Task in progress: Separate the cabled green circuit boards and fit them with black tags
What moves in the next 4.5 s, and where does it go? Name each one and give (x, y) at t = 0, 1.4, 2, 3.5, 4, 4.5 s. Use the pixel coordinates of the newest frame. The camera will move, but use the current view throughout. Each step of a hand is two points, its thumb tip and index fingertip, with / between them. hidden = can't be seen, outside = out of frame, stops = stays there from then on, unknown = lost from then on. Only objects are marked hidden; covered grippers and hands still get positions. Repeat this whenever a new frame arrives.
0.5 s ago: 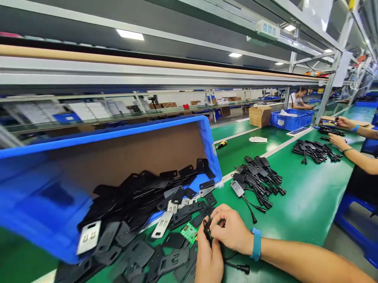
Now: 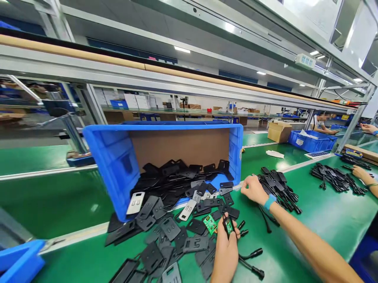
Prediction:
cabled circuit board in black casing: (229, 226) (221, 231) (223, 230) (224, 231) (222, 229) (220, 226)
flat black tag cover: (232, 212) (232, 212) (232, 216) (223, 228) (220, 226) (219, 223)
left hand: (234, 229)/(228, 215) (226, 223)/(222, 216) (226, 223)/(223, 215) (225, 223)/(222, 215) (226, 222)/(223, 216) (227, 221)/(224, 217)
right hand: (245, 188)/(244, 192) (242, 212)/(239, 214) (238, 212)/(239, 216) (227, 229)/(226, 231) (226, 232)/(229, 234) (225, 234)/(227, 238)

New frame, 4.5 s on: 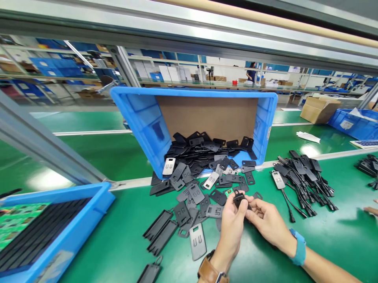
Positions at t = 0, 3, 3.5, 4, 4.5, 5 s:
cabled circuit board in black casing: (240, 202) (294, 184) hidden hidden hidden hidden
flat black tag cover: (239, 200) (294, 181) hidden hidden hidden hidden
black plastic tag shell: (149, 274) (149, 274) (149, 274) (149, 274) outside outside
left hand: (248, 200)/(244, 194) (295, 187)/(293, 182) unknown

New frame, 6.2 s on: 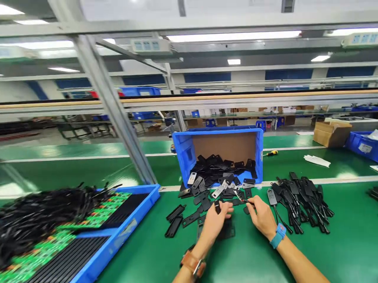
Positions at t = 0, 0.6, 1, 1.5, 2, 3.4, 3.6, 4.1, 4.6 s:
small green circuit board with cables: (237, 194) (234, 205) (232, 205) (239, 209) (234, 216) (242, 202) (241, 203) (236, 209) (234, 210)
black plastic tag shell: (218, 208) (219, 200) (215, 202) (221, 206) (227, 211) (227, 206) (227, 207) (226, 209) (224, 207)
left hand: (229, 202)/(227, 209) (231, 202)/(228, 208) (229, 202)/(227, 208) (221, 196)/(231, 205) (232, 202)/(242, 210) (230, 205)/(236, 201) stops
right hand: (249, 206)/(247, 205) (239, 214)/(238, 210) (237, 214)/(235, 212) (241, 216)/(239, 216) (240, 222)/(236, 224) (244, 210)/(244, 210) (243, 212)/(243, 212) (240, 219)/(238, 219) (236, 224)/(236, 214)

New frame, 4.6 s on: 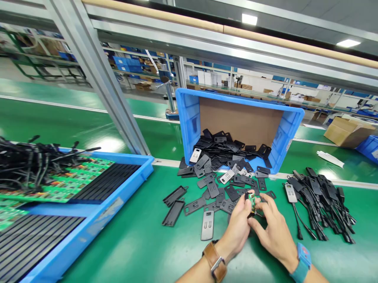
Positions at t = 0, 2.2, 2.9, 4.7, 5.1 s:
panel of cabled green circuit boards: hidden hidden hidden (53, 184) (167, 185)
left hand: (252, 199)/(255, 193) (273, 221)/(274, 220) (260, 216)/(264, 208) (50, 167)/(34, 172) (159, 167)/(159, 161)
right hand: (254, 219)/(254, 208) outside (328, 196)/(331, 189) (258, 209)/(258, 196) (264, 219)/(268, 194)

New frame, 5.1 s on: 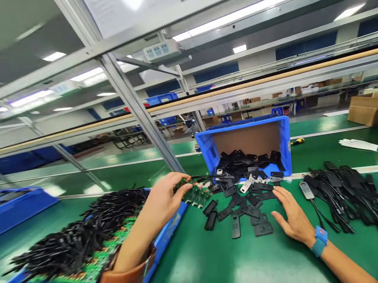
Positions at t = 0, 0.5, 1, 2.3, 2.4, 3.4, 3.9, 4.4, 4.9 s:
panel of cabled green circuit boards: (198, 193) (262, 227) (265, 196) (271, 204) (271, 204) (270, 206) (269, 206) (265, 206) (268, 213)
left hand: (192, 184)/(192, 181) (275, 204)/(268, 195) (259, 194)/(260, 191) (269, 202)/(268, 199) (269, 202)/(268, 199) (273, 204)/(273, 201) (270, 200)/(270, 202) (267, 197)/(271, 201) (260, 197)/(264, 212)
right hand: (276, 213)/(274, 192) (269, 219)/(271, 223) (276, 201)/(273, 203) (287, 191)/(284, 204) (288, 191)/(284, 203) (282, 195)/(282, 206) (280, 196)/(277, 197) (280, 196)/(279, 194) (269, 209)/(273, 217)

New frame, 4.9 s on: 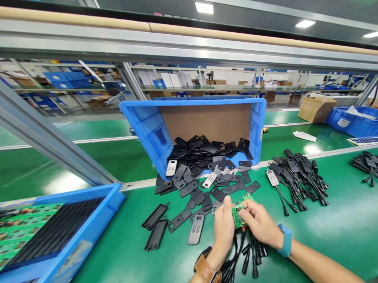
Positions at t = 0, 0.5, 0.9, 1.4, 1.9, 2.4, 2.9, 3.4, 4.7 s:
panel of cabled green circuit boards: (239, 215) (239, 211) (244, 203) (246, 202) (247, 201) (246, 201) (244, 208) (232, 215) (244, 180)
left hand: (228, 196)/(233, 212) (229, 194)/(233, 206) (244, 201)/(251, 196) (250, 208)/(248, 193) (250, 208)/(247, 194) (248, 206)/(244, 193) (241, 201)/(240, 193) (231, 195)/(230, 188) unknown
right hand: (240, 210)/(244, 217) (252, 191)/(250, 196) (247, 199)/(241, 193) (249, 200)/(245, 200) (249, 201)/(246, 204) (252, 198)/(253, 204) (257, 169)/(259, 171) (237, 210)/(236, 204) (239, 193)/(242, 189)

